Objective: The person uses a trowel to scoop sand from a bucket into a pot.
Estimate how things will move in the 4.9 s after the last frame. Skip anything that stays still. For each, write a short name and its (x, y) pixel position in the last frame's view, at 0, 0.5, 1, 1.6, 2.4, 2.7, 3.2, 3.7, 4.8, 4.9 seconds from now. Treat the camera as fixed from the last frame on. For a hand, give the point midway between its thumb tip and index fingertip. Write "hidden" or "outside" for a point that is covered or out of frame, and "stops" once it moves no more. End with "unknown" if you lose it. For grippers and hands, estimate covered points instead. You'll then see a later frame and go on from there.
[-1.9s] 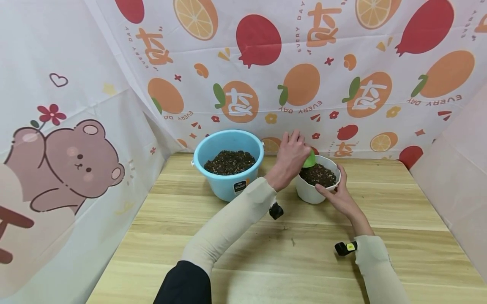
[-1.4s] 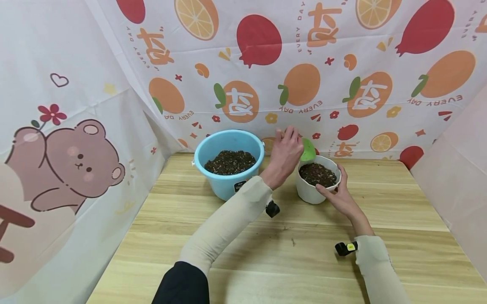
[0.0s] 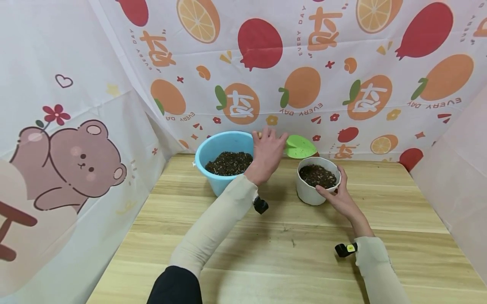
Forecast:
green leaf-shaped trowel: (295, 146) (282, 143) (267, 137) (254, 134) (234, 133) (225, 136) (214, 141) (211, 144) (215, 153) (216, 153)
left hand: (271, 143) (258, 140) (236, 136) (227, 136) (207, 135) (199, 138) (186, 143) (180, 145) (187, 151) (189, 151)

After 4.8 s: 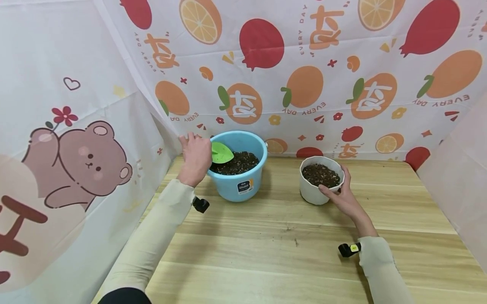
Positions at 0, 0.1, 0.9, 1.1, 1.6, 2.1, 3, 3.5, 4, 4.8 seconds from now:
green leaf-shaped trowel: (218, 153) (219, 152) (223, 156) (224, 156) (224, 156) (226, 155) (228, 155) stops
left hand: (190, 151) (192, 151) (196, 157) (197, 157) (197, 157) (200, 156) (204, 156) stops

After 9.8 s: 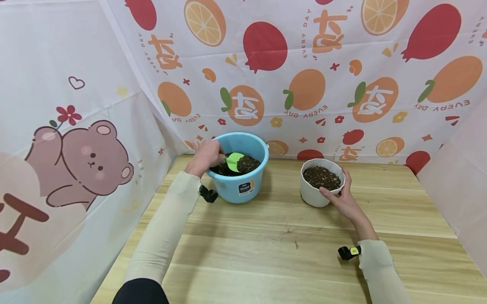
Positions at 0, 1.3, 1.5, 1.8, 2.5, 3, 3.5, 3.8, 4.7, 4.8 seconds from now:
green leaf-shaped trowel: (232, 160) (231, 157) (232, 156) (230, 155) (230, 152) (232, 150) (234, 149) (237, 149) (250, 151) (253, 150)
left hand: (210, 158) (210, 154) (210, 154) (208, 153) (206, 150) (208, 149) (211, 147) (215, 147) (227, 148) (229, 148)

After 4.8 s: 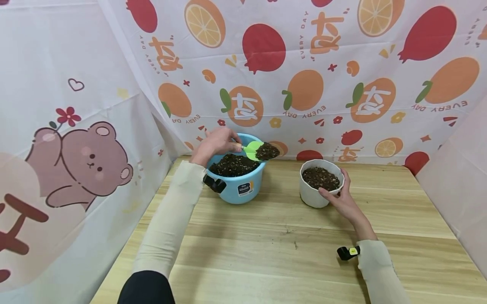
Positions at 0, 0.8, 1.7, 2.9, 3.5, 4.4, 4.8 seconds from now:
green leaf-shaped trowel: (252, 150) (265, 151) (277, 154) (291, 158) (297, 161) (302, 163) (303, 164)
left hand: (229, 148) (243, 148) (256, 151) (270, 156) (275, 159) (283, 160) (284, 161)

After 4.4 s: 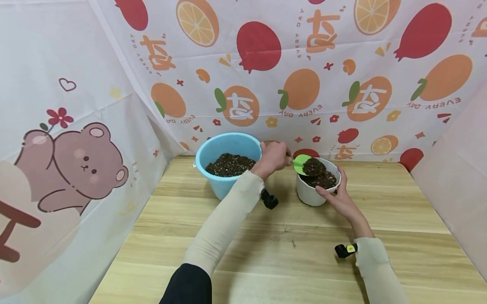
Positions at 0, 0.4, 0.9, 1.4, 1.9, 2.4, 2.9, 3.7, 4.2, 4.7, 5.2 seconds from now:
green leaf-shaped trowel: (299, 163) (300, 164) (302, 165) (302, 164) (303, 163) (305, 161) (307, 158) (307, 156) (305, 157) (304, 158) (306, 162)
left hand: (280, 160) (281, 161) (281, 161) (280, 162) (281, 160) (284, 158) (284, 153) (282, 151) (279, 152) (279, 154) (281, 159)

